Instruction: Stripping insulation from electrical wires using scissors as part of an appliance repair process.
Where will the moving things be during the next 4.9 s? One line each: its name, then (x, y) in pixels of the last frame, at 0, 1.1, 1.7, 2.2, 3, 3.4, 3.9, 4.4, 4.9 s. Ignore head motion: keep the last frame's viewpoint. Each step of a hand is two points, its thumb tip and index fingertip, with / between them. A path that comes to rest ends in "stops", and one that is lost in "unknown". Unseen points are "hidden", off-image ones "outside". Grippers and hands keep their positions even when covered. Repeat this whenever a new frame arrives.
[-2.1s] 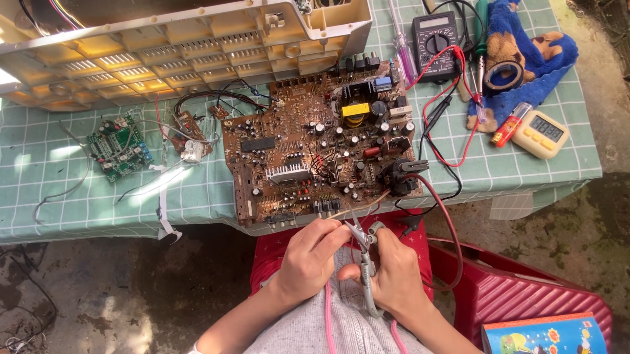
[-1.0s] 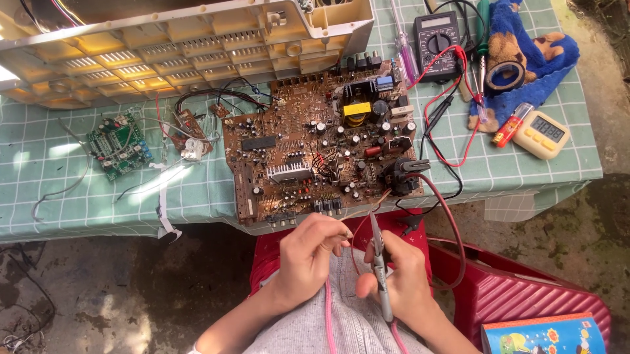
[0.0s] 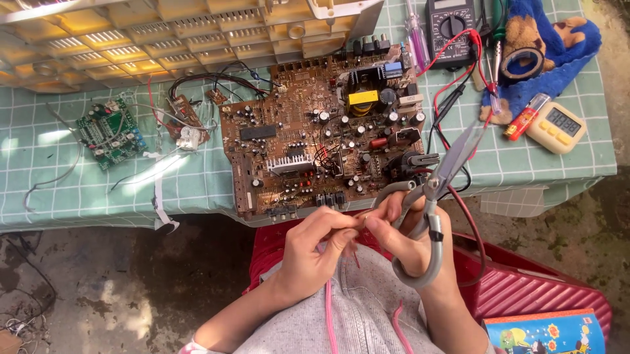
grey-handled scissors: (430, 202) (362, 247) (373, 270) (399, 276) (407, 277) (406, 276) (407, 275) (407, 270) (378, 241)
beige insulated wire: (362, 214) (342, 206) (337, 202) (350, 182) (353, 181) (351, 181) (351, 182) (350, 186) (375, 206)
left hand: (352, 230)/(359, 227) (307, 222)/(313, 213) (320, 222)/(302, 227) (328, 237)/(327, 244) (332, 245)/(326, 252) (332, 246)/(327, 254) (333, 244)/(331, 256) (349, 221)/(321, 240) (346, 222)/(319, 217)
right hand: (371, 219)/(390, 221) (348, 262)/(343, 233) (369, 289)/(349, 265) (409, 294)/(377, 291) (424, 287)/(379, 295) (416, 286)/(379, 291) (417, 284)/(392, 297) (414, 285)/(390, 278) (347, 260)/(391, 218)

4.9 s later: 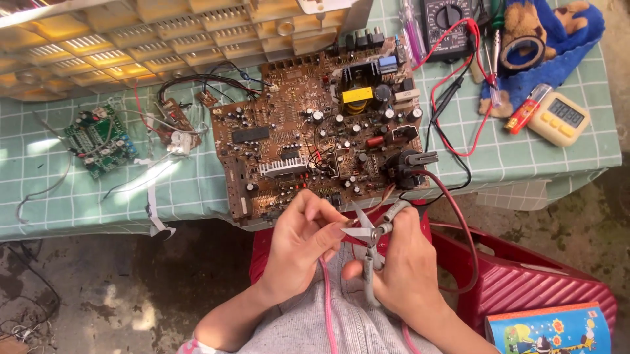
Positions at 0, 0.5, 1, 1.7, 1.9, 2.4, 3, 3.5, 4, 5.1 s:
grey-handled scissors: (375, 244) (365, 234) (362, 243) (364, 247) (364, 246) (368, 246) (365, 246) (364, 248) (362, 253) (364, 255)
beige insulated wire: (370, 209) (376, 208) (380, 210) (382, 217) (382, 216) (378, 214) (378, 218) (377, 218) (378, 219) (384, 217)
left hand: (341, 227)/(313, 223) (337, 226)/(331, 226) (337, 237)/(346, 216) (346, 245)/(350, 235) (349, 244)/(353, 224) (343, 240)/(337, 229) (344, 247)/(346, 246) (341, 252)/(344, 244) (347, 259)/(348, 251) (352, 262)/(353, 251)
right hand: (344, 265)/(388, 219) (361, 253)/(388, 231) (352, 255)/(384, 244) (365, 261)/(386, 254) (363, 264)/(385, 252) (343, 266)/(387, 249) (348, 262)/(388, 249) (356, 264)/(383, 251) (333, 281)/(377, 251) (329, 284)/(375, 257)

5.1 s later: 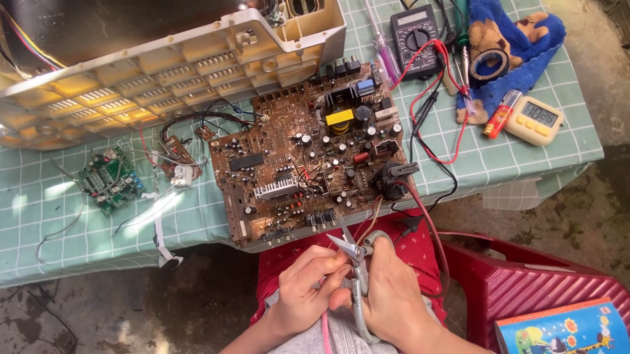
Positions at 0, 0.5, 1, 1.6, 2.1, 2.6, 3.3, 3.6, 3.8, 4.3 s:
grey-handled scissors: (359, 265) (357, 266) (358, 268) (373, 285) (419, 265) (402, 258) (377, 244) (378, 241) (375, 242) (385, 245)
beige insulated wire: (370, 226) (370, 225) (372, 227) (368, 224) (358, 228) (357, 233) (357, 228) stops
left hand: (344, 271)/(344, 260) (343, 270)/(341, 260) (347, 275)/(345, 267) (338, 259)/(342, 249) (335, 242)/(337, 239) (348, 244)/(349, 248) (352, 252)/(355, 246) (352, 249)/(357, 239) (349, 251)/(353, 249) (352, 249)/(359, 242)
right hand: (327, 296)/(371, 266) (338, 282)/(369, 268) (331, 286)/(370, 268) (363, 312)/(369, 284) (373, 259)/(380, 245) (365, 235)/(370, 231) (355, 249)/(374, 227) (369, 249)/(375, 225) (361, 247)/(376, 225) (374, 253)/(384, 243)

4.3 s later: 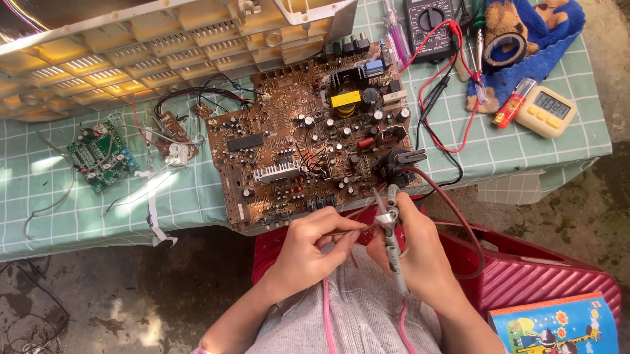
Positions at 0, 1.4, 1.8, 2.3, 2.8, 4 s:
grey-handled scissors: (390, 232) (376, 224) (370, 225) (366, 234) (369, 239) (442, 245)
beige insulated wire: (358, 212) (341, 221) (340, 227) (364, 208) (366, 210) (356, 236)
left hand: (356, 235)/(364, 228) (319, 214)/(322, 216) (327, 223)/(329, 230) (334, 228)/(336, 226) (343, 244)/(348, 232) (335, 245)/(345, 241)
right hand: (378, 240)/(389, 230) (344, 241)/(397, 215) (345, 239)/(390, 226) (334, 256)/(375, 229) (340, 257)/(382, 238) (380, 239)/(384, 232)

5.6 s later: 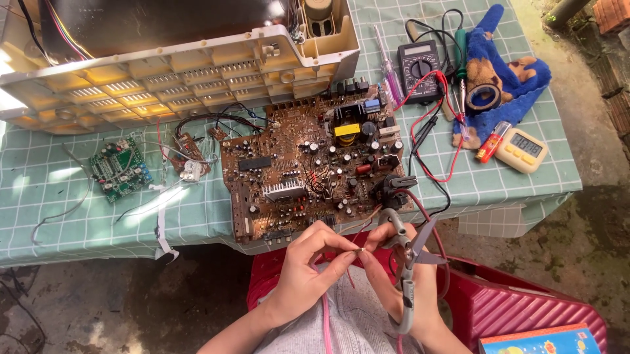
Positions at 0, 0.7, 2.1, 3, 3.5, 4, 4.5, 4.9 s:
grey-handled scissors: (408, 264) (419, 265) (364, 264) (405, 282) (403, 283) (403, 287) stops
beige insulated wire: (358, 247) (343, 221) (344, 215) (346, 194) stops
left hand: (352, 252)/(354, 247) (349, 254)/(356, 247) (323, 224)/(322, 222) (352, 233)/(357, 227) (354, 232)/(360, 228) (354, 232)/(360, 233) stops
right hand: (363, 249)/(371, 238) (367, 264)/(373, 253) (352, 271)/(336, 273) (406, 287)/(387, 308) (404, 287)/(392, 309) (409, 291)/(393, 308) (411, 294)/(390, 306) (394, 292)/(397, 310)

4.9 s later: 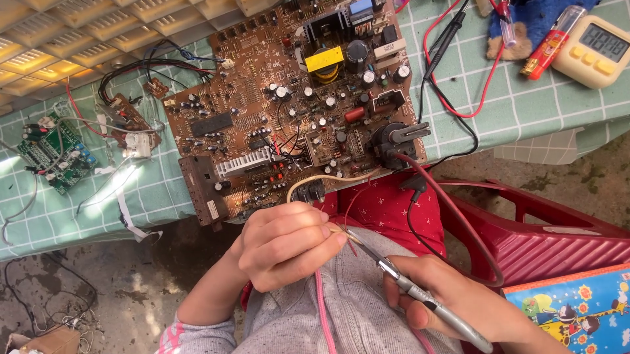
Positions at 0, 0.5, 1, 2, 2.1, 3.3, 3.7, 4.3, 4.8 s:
grey-handled scissors: (411, 287) (404, 287) (401, 287) (375, 284) (376, 284) (406, 267) (426, 245) (417, 260) (397, 291)
beige insulated wire: (318, 177) (318, 178) (319, 182) (331, 218) (332, 218) (318, 223) (320, 224) (323, 221) (329, 228)
left hand: (333, 237)/(339, 236) (332, 237)/(339, 239) (342, 231)/(334, 224) (322, 247)/(324, 246) (323, 250)/(325, 246) (318, 256)/(320, 252) (331, 270)/(334, 262) (338, 263)/(336, 251) (340, 265)/(335, 254)
right hand: (393, 301)/(400, 306) (417, 315)/(401, 306) (391, 311)/(396, 292) (410, 305)/(380, 329) (417, 291)/(381, 334) (356, 273)/(366, 251) (352, 262)/(369, 247) (354, 244)/(374, 242) (348, 250)/(363, 254)

